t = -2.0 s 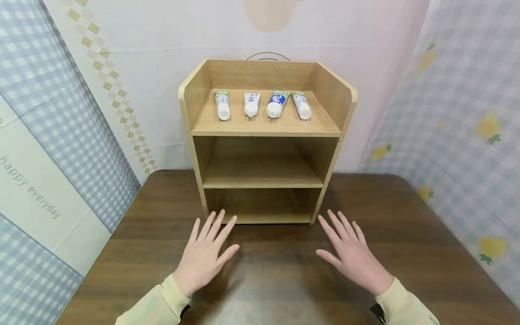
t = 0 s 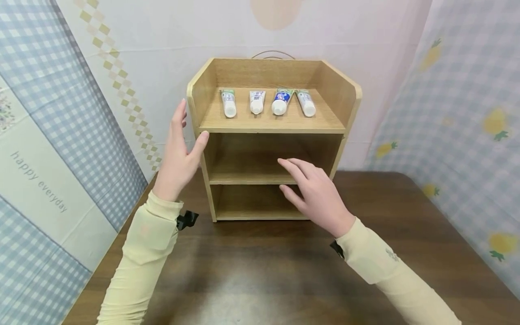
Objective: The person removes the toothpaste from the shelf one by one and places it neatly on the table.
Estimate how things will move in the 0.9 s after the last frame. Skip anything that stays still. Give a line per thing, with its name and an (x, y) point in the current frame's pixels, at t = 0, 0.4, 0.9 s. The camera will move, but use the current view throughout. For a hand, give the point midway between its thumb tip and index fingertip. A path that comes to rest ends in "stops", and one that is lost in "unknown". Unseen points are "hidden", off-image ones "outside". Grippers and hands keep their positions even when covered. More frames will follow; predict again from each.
left hand: (198, 116) (195, 97) (203, 89)
right hand: (282, 174) (265, 157) (243, 120)

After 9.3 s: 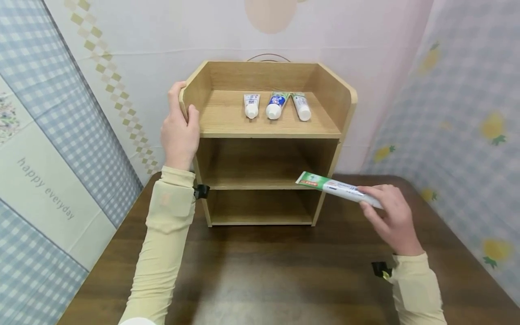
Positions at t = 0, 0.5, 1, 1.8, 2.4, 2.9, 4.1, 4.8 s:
white toothpaste tube with green end: (340, 190) (392, 184) (377, 183) (356, 208) (346, 213) (341, 214) (337, 204) (334, 211)
right hand: (363, 196) (418, 192) (397, 189) (365, 208) (355, 223) (345, 223) (338, 213) (299, 189)

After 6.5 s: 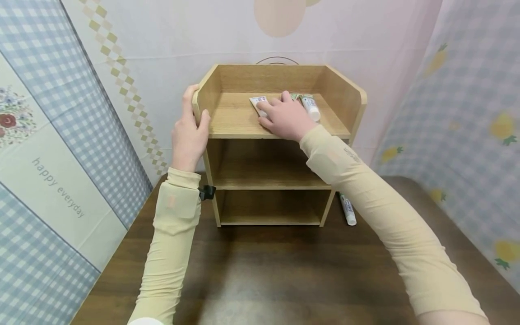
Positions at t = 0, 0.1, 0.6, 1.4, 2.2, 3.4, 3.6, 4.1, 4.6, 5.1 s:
white toothpaste tube with blue lettering: (260, 107) (259, 107) (264, 110) (265, 113) (266, 124) (274, 142) (279, 148) (292, 159) (312, 174) (326, 185)
right hand: (260, 114) (261, 113) (264, 119) (266, 123) (269, 130) (283, 154) (289, 159) (305, 173) (324, 189) (339, 198)

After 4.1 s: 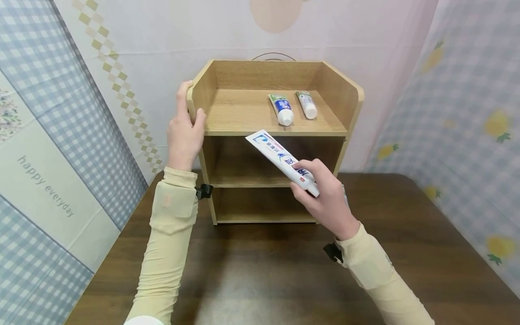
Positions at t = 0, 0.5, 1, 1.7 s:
white toothpaste tube with blue lettering: (284, 162) (304, 178) (320, 189) (368, 202)
right hand: (297, 176) (316, 194) (333, 204) (380, 219)

